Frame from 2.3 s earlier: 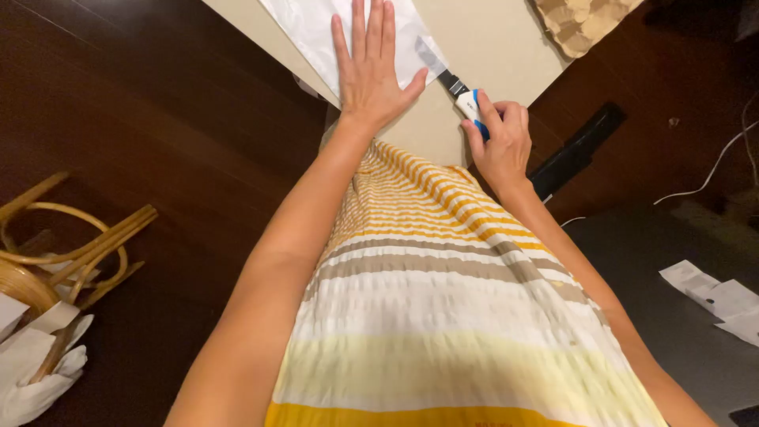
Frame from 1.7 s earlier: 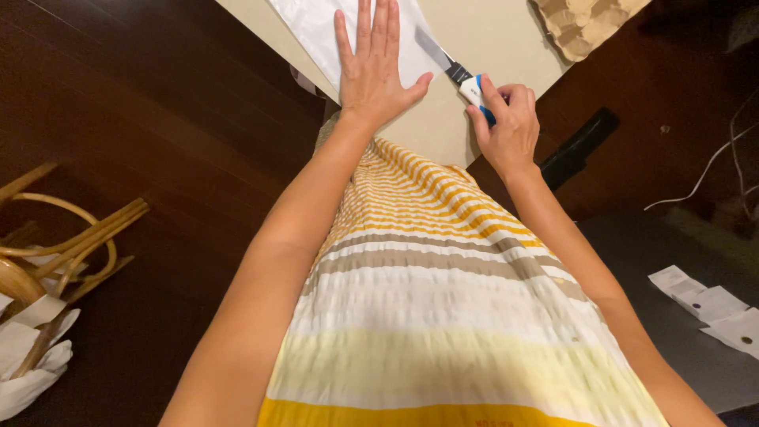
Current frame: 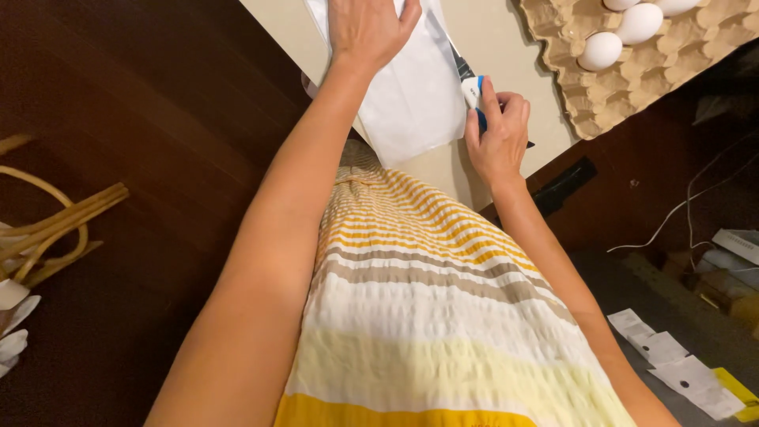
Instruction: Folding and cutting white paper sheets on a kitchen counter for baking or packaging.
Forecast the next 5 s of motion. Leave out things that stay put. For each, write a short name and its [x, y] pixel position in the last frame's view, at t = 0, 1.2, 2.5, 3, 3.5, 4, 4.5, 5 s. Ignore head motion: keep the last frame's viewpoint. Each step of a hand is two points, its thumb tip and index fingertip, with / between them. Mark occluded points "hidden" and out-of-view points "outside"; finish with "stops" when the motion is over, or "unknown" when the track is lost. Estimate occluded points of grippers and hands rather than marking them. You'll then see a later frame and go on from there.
white paper sheet: hidden [405, 62] outside outside outside [399, 9] [418, 28] [435, 33]
knife with blue and white handle: [471, 87] outside hidden hidden hidden hidden hidden hidden
right hand: [474, 115]/[486, 79] outside unknown

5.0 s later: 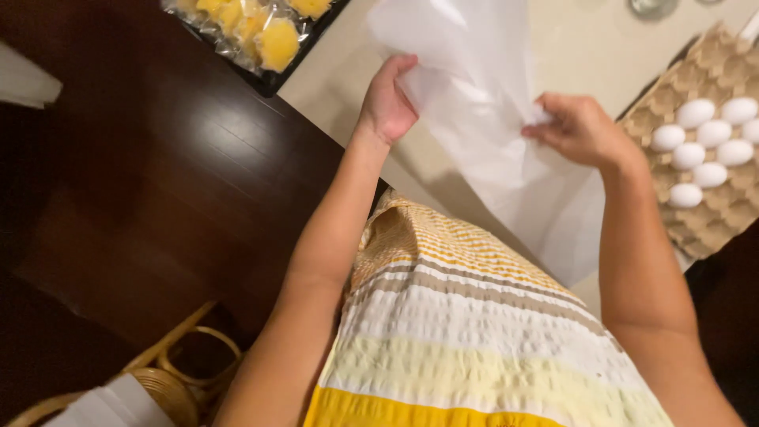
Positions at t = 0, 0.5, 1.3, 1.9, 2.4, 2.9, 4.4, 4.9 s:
white paper sheet: [498, 130] [487, 138] [529, 139] [489, 155] [542, 172] [614, 196] [532, 157] [534, 161]
left hand: [404, 53]/[430, 46] [415, 79]/[418, 64] [456, 75]/[457, 41] [435, 41]/[435, 23] unknown
right hand: [530, 133]/[528, 119] [506, 155]/[508, 112] [533, 53]/[545, 51] [553, 176]/[543, 159] unknown

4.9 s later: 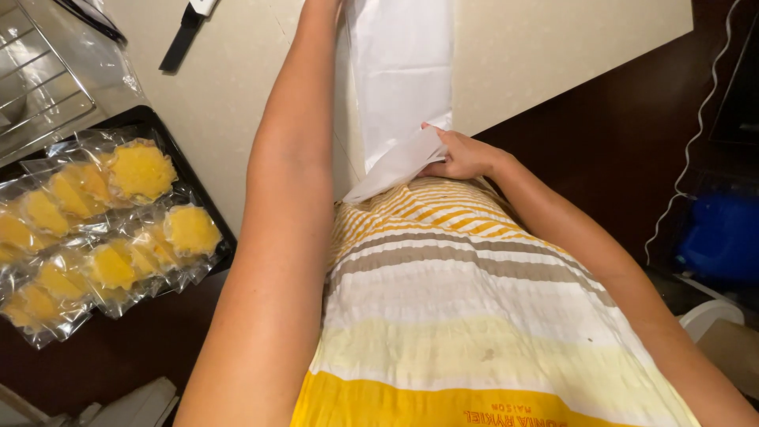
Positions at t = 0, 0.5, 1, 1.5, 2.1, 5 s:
right hand: [422, 178]/[412, 137] [417, 175]/[408, 141] [423, 161]/[409, 143] [420, 106]/[414, 99] [421, 102]/[418, 96] [438, 104]/[446, 123]

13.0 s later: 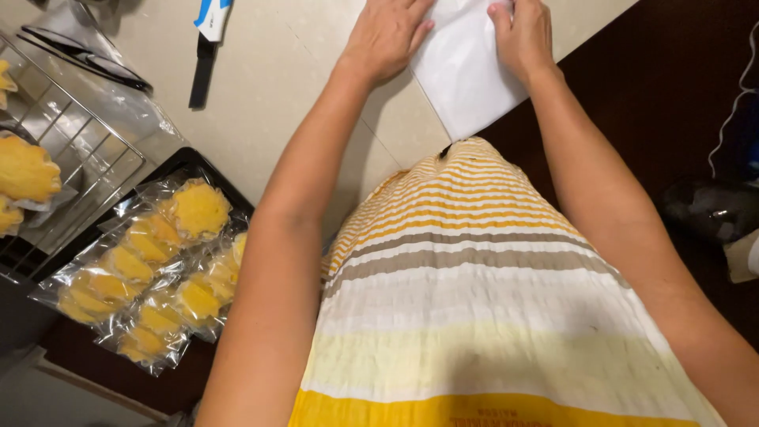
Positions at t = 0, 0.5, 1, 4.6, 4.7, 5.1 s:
right hand: [493, 8]/[504, 8] [492, 13]/[509, 7] [496, 14]/[501, 10] [530, 70]/[515, 78] [531, 70]/[518, 78] [489, 123]/[493, 120]

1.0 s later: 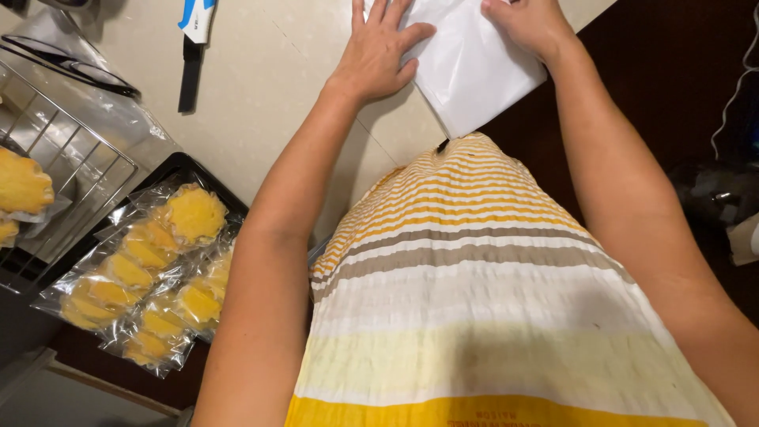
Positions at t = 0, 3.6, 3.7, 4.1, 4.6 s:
left hand: [412, 63]/[426, 29] [405, 47]/[424, 30] [405, 48]/[425, 29] [399, 51]/[419, 32] [402, 60]/[419, 41]
right hand: [488, 4]/outside [524, 61]/[510, 70] [525, 61]/[513, 70] [484, 116]/[488, 113] [458, 23]/[468, 27]

